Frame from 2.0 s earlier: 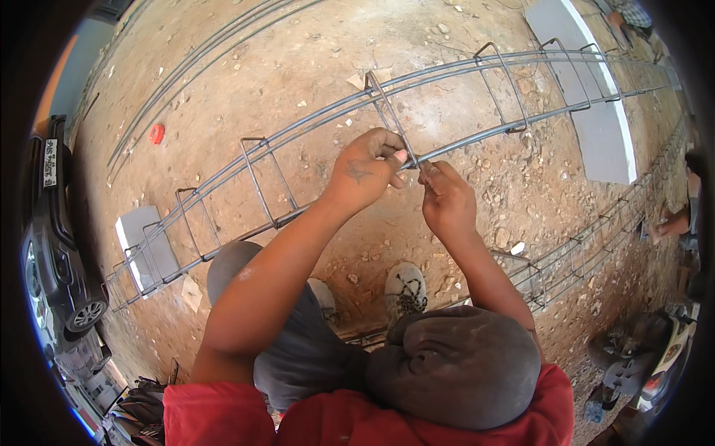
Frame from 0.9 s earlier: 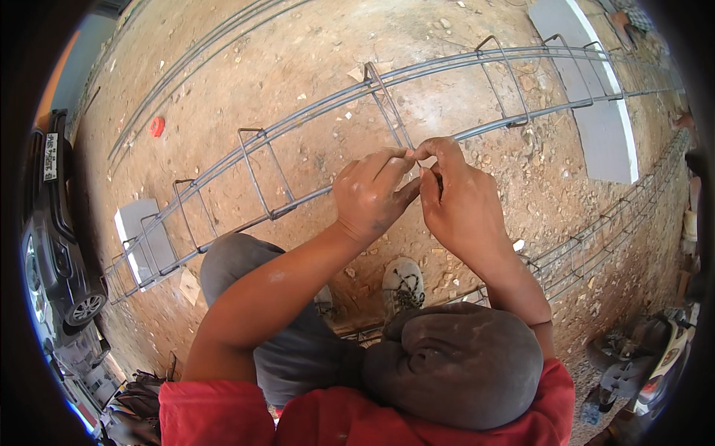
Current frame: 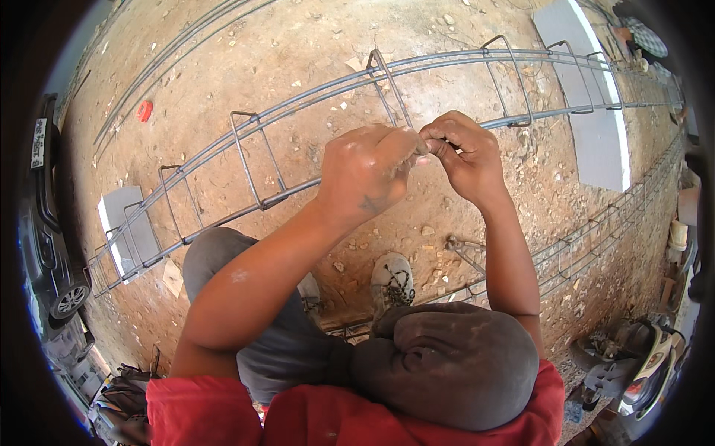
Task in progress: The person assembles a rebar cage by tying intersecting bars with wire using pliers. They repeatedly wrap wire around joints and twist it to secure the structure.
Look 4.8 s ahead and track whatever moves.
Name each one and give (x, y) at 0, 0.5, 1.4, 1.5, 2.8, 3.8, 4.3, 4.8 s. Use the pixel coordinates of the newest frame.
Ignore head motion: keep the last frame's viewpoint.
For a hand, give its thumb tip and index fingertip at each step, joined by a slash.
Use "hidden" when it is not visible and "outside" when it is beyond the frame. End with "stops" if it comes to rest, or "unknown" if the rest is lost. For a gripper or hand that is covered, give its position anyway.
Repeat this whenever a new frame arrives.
long-handled steel pliers: (467, 251) (467, 251) (467, 251) (467, 251) (467, 172) (473, 169) (468, 94) (489, 196)
thin tie wire: (426, 148) (415, 146) (415, 147) (415, 147) (415, 147) (425, 150) (448, 138) (445, 150)
left hand: (408, 152)/(410, 145) (406, 131)/(398, 128) (409, 94)/(405, 78) (400, 92)/(393, 80) (481, 145)/(512, 161) (473, 143)/(504, 165) (476, 137)/(493, 148) (487, 150)/(511, 155)
right hand: (423, 143)/(422, 136) (423, 147)/(422, 141) (457, 246)/(467, 215) (463, 256)/(473, 226) (502, 219)/(498, 147) (570, 192)/(524, 136) (517, 51)/(486, 59) (530, 238)/(522, 228)

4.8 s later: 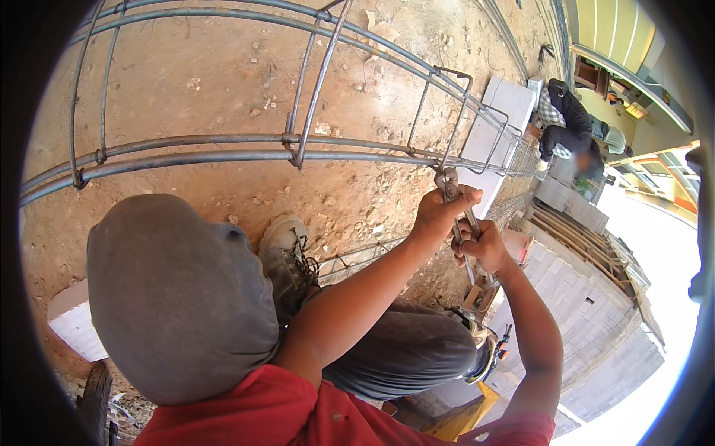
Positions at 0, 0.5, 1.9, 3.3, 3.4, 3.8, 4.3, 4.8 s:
long-handled steel pliers: (458, 217) (482, 209) (476, 205) (471, 202) (469, 206) (472, 219) (473, 222) (470, 210)
left hand: (478, 192)/(474, 194) (498, 183)/(477, 189) (488, 185)/(490, 193) (493, 193)/(489, 206) (493, 198)/(483, 211) (494, 208)/(490, 211) (498, 205)/(485, 216) (493, 202)/(478, 213)
right hand: (458, 248)/(448, 237) (514, 248)/(515, 226) (502, 249)/(498, 234) (484, 253)/(500, 229) (481, 262)/(480, 248) (498, 266)/(480, 245) (492, 275)/(482, 274) (476, 247)/(484, 241)

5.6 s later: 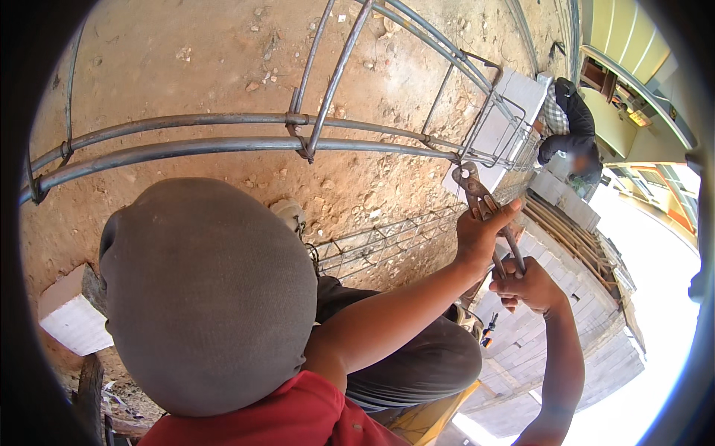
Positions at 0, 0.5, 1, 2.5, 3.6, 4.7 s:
long-handled steel pliers: (487, 216) (488, 210) (473, 211) (490, 204) (474, 194) (467, 180)
thin tie wire: (459, 161) (461, 163) (455, 162) (455, 158) (457, 165) (449, 150)
left hand: (515, 202)/(506, 215) (513, 195)/(508, 206) (507, 221)/(483, 213) (516, 209)/(507, 211) (500, 187)/(493, 198) (492, 170)/(484, 186)
right hand: (492, 283)/(501, 284) (507, 266)/(528, 246) (488, 274)/(491, 261) (502, 248)/(508, 227) (478, 233)/(493, 223) (481, 208)/(481, 193)

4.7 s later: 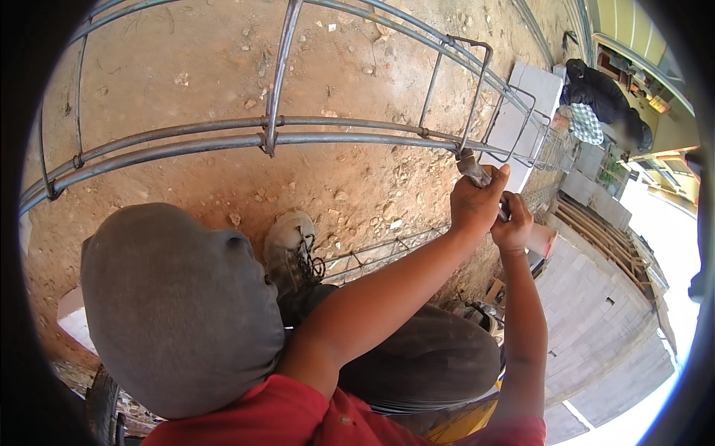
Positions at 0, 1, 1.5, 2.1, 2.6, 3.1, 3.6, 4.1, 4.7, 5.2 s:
long-handled steel pliers: (483, 182) (485, 225) (509, 230) (533, 176) (536, 165) (519, 205) (457, 198) (437, 180) (425, 182) (428, 207)
thin tie wire: (460, 151) (463, 153) (465, 159) (465, 153) (466, 155) (467, 159) (456, 146) (444, 136) (435, 135) (445, 146)
left hand: (506, 167)/(500, 186) (508, 214)/(496, 214) (525, 184)/(516, 205) (532, 129)/(531, 141) (534, 123)/(531, 130) (532, 209)/(517, 194) (468, 205)/(462, 197) (443, 190)/(443, 180) (441, 201)/(432, 185) (463, 212)/(449, 214)
right hand: (502, 212)/(500, 195) (498, 285)/(483, 249) (526, 298)/(525, 263) (608, 191)/(601, 159) (616, 176)/(603, 139) (557, 250)/(558, 224) (449, 246)/(453, 228) (419, 213)/(425, 203) (400, 217)/(401, 205) (416, 266)/(392, 261)

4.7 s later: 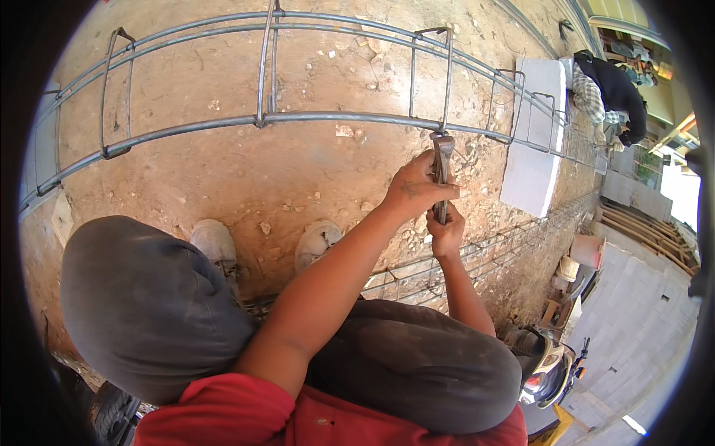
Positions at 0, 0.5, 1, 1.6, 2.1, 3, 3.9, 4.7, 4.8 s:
long-handled steel pliers: (441, 178) (440, 193) (474, 187) (501, 197) (534, 174) (539, 158) (507, 197) (512, 192) (514, 194)
thin tie wire: (441, 132) (442, 131) (458, 137) (471, 143) (474, 140) (477, 139) (471, 140) (478, 145) (481, 148)
left hand: (457, 190)/(446, 177) (473, 189)/(462, 196) (496, 187)/(488, 184) (515, 197)/(516, 178) (551, 174)/(543, 135) (550, 146)/(541, 130) (529, 189)/(533, 202) (538, 192)/(534, 203) (538, 190)/(536, 204)
right hand: (426, 220)/(425, 208) (440, 259)/(415, 256) (488, 253)/(490, 230) (522, 260)/(539, 220) (604, 217)/(590, 171) (605, 182)/(584, 141) (527, 281)/(520, 273) (527, 261)/(548, 238) (530, 263)/(548, 242)

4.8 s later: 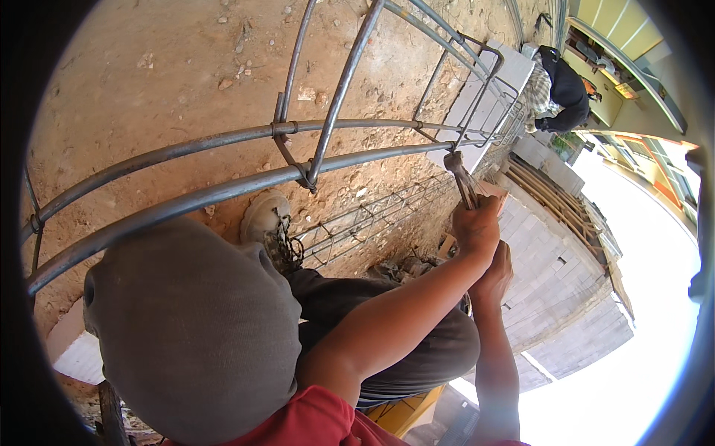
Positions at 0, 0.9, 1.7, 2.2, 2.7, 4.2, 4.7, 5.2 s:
long-handled steel pliers: (468, 195) (469, 198) (458, 199) (471, 236) (491, 283) (392, 159) stops
long thin tie wire: hidden hidden hidden hidden hidden (480, 56) (462, 60) (446, 129)
short thin tie wire: hidden hidden hidden hidden hidden hidden (366, 65) (339, 58)
left hand: (492, 202)/(487, 213) (497, 205)/(490, 212) (488, 201)/(475, 221) (494, 227)/(482, 225) (479, 203)/(496, 216) (299, 57)/(272, 39) (379, 99)/(348, 92) (337, 70)/(332, 77)
right hand: (469, 254)/(486, 240) (478, 269)/(488, 246) (459, 278)/(464, 254) (494, 295)/(469, 303) (511, 340)/(485, 326) (450, 78)/(455, 80) (383, 118)/(374, 115) (414, 132)/(413, 138)

